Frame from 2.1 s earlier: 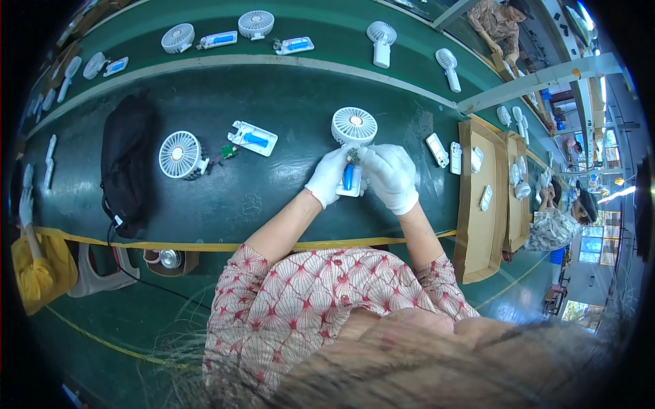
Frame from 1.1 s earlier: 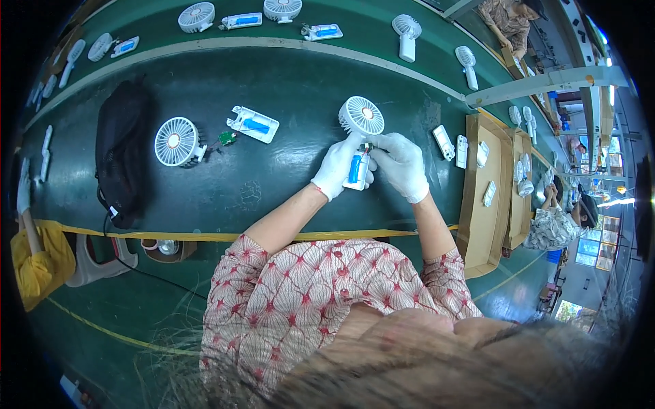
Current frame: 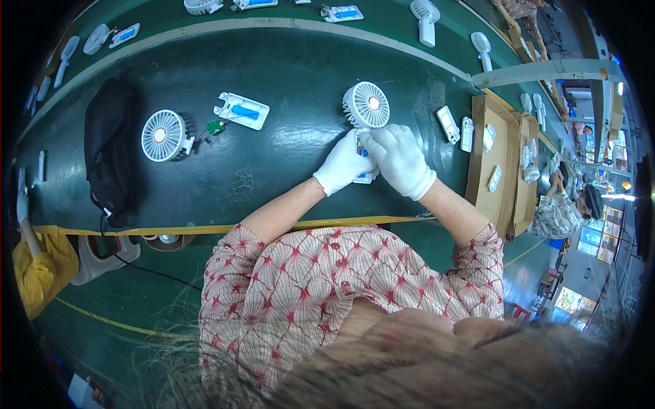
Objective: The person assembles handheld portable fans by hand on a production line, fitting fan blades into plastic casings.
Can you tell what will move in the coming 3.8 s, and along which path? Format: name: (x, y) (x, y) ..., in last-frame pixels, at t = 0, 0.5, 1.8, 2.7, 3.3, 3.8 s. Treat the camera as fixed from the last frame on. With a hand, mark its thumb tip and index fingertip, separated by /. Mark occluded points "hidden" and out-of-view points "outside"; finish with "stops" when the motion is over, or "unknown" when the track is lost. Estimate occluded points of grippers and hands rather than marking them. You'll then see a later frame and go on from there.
white handheld fan: (365, 124) (369, 124) (348, 112) (335, 114) (338, 115) (351, 120)
white plastic handle cover: (448, 125) (448, 125) (382, 130) (352, 141) (355, 149) (370, 147)
left hand: (381, 159)/(375, 139) (366, 128)/(374, 129) (352, 116)/(364, 119) (332, 103)/(368, 111) (358, 117)/(371, 122) (352, 120)/(357, 107)
right hand: (375, 156)/(366, 139) (374, 140)/(366, 115) (388, 136)/(386, 123) (356, 159)/(372, 115) (360, 179)/(369, 125) (361, 156)/(372, 123)

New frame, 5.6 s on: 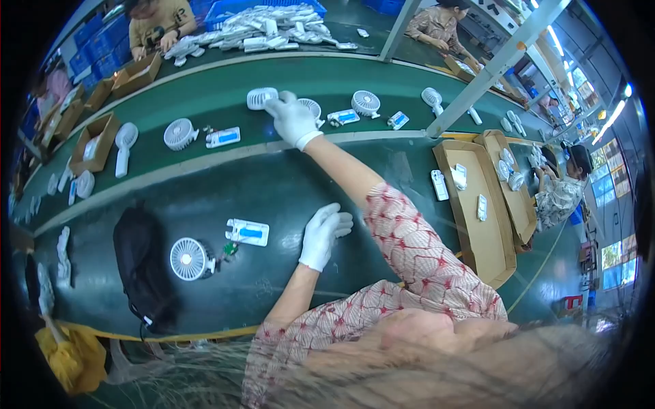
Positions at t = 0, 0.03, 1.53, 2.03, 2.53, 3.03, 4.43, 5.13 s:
white handheld fan: (270, 102) (270, 100) (337, 112) stops
white handheld fan: (314, 112) (314, 112) (431, 216) (425, 228) (429, 206) (368, 232) (339, 237) (332, 238)
left hand: (337, 215)/(338, 206) (336, 216)/(338, 206) (376, 250)/(357, 207) (373, 280)/(375, 268) (367, 246)/(366, 225) (354, 219)/(360, 218) (350, 216)/(365, 227) (348, 216)/(366, 227)
right hand: (278, 120)/(272, 107) (273, 118)/(268, 105) (396, 180)/(380, 168) (370, 185)/(355, 174) (414, 177)/(397, 162) (393, 200)/(375, 176) (371, 237)/(361, 224) (369, 232)/(360, 224)

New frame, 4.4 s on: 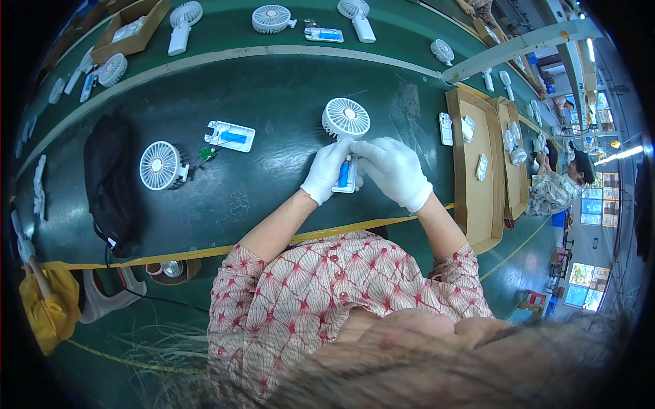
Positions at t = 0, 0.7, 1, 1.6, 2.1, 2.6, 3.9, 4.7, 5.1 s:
left hand: (347, 135)/(361, 151) (344, 135)/(361, 151) (347, 137)/(362, 155) (369, 159)/(371, 158) (370, 174)/(367, 159) (354, 143)/(362, 141) (345, 139)/(351, 141) stops
right hand: (367, 161)/(359, 145) (365, 156)/(357, 145) (365, 157)/(360, 147) (369, 159)/(361, 150) (366, 172)/(356, 157) (361, 162)/(353, 141) (364, 148)/(368, 133) (351, 165)/(353, 156) (433, 129)/(438, 117)

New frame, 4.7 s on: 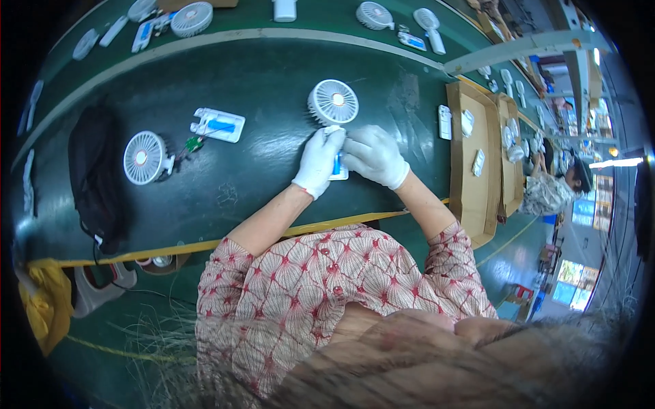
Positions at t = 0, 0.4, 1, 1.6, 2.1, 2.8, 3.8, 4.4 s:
white handheld fan: (334, 121) (331, 121) (329, 118) (330, 117) (336, 120) (336, 119) (312, 115) (319, 120)
white plastic handle cover: (444, 122) (444, 116) (358, 132) (356, 138) (338, 146) (340, 154) (348, 146) (351, 151)
left hand: (340, 132)/(345, 132) (337, 133)/(341, 134) (337, 130)/(344, 129) (321, 117)/(344, 122) (319, 116)/(352, 124) (345, 131)/(350, 130) (334, 137)/(340, 121) (337, 144)/(349, 128)
right hand: (345, 158)/(348, 149) (431, 123)/(437, 111) (369, 147)/(357, 123) (357, 157)/(369, 120) (346, 165)/(353, 124) (339, 190)/(351, 133) (331, 167)/(343, 139) (335, 172)/(337, 157)

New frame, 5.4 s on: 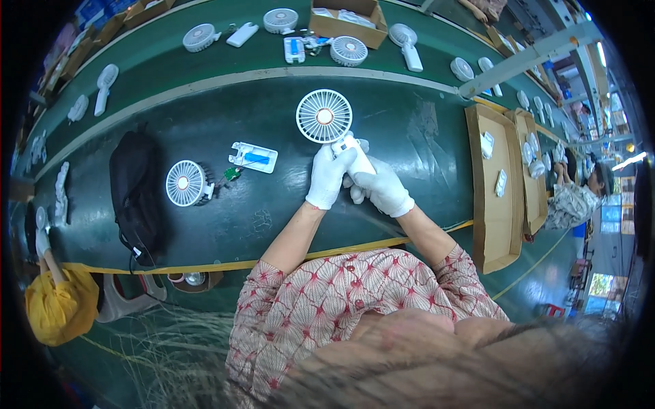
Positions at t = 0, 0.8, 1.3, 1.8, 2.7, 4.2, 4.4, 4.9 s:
white handheld fan: (334, 132) (328, 127) (323, 130) (324, 130) (338, 137) (355, 140) (347, 149) (343, 136)
white plastic handle cover: (355, 158) (345, 156) (344, 159) (342, 156) (355, 169) (364, 177) (361, 185) (362, 174)
left hand: (352, 151)/(353, 136) (344, 147)/(341, 131) (337, 146)/(337, 133) (339, 149)/(336, 132) (347, 150)/(353, 146) (351, 149)/(360, 145) (345, 137)/(353, 139) (342, 124)/(350, 129)
right hand: (356, 175)/(349, 169) (347, 172)/(338, 175) (348, 171)/(336, 170) (349, 171)/(335, 167) (401, 85)/(418, 72) (354, 174)/(358, 165) (352, 185)/(354, 176) (352, 169)/(364, 161)

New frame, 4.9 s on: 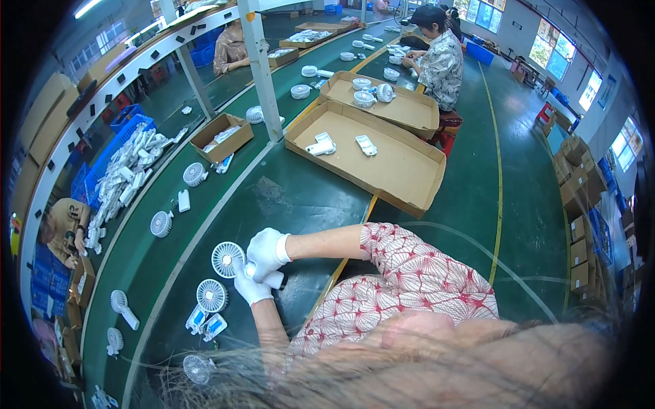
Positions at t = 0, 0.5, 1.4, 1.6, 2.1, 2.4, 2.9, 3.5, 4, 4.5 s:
white plastic handle cover: (265, 275) (248, 262) (259, 246) (255, 239) (266, 246) stops
small open cardboard box: (221, 138) (221, 138) (221, 138) (221, 138) (250, 116) (235, 112) (304, 132) (227, 163) (97, 210) hidden
bunch of white plastic covers: (221, 138) (221, 138) (221, 138) (221, 138) (252, 115) (241, 108) (274, 124) (334, 155) stops
left hand: (234, 258)/(244, 254) (229, 255)/(239, 247) (249, 268)/(254, 259) (251, 270)/(256, 262) (255, 275)/(259, 266) (254, 275)/(260, 266) (249, 270)/(252, 262) (252, 264)/(255, 257) (260, 265)/(263, 259) (253, 264)/(259, 260)
right hand: (260, 278)/(264, 264) (252, 269)/(256, 258) (257, 247)/(261, 245) (260, 249)/(265, 237) (236, 134)/(237, 124) (233, 129)/(237, 126) (327, 154)/(322, 155) (261, 188)/(255, 183) (117, 218)/(110, 198) (236, 213)/(231, 202)

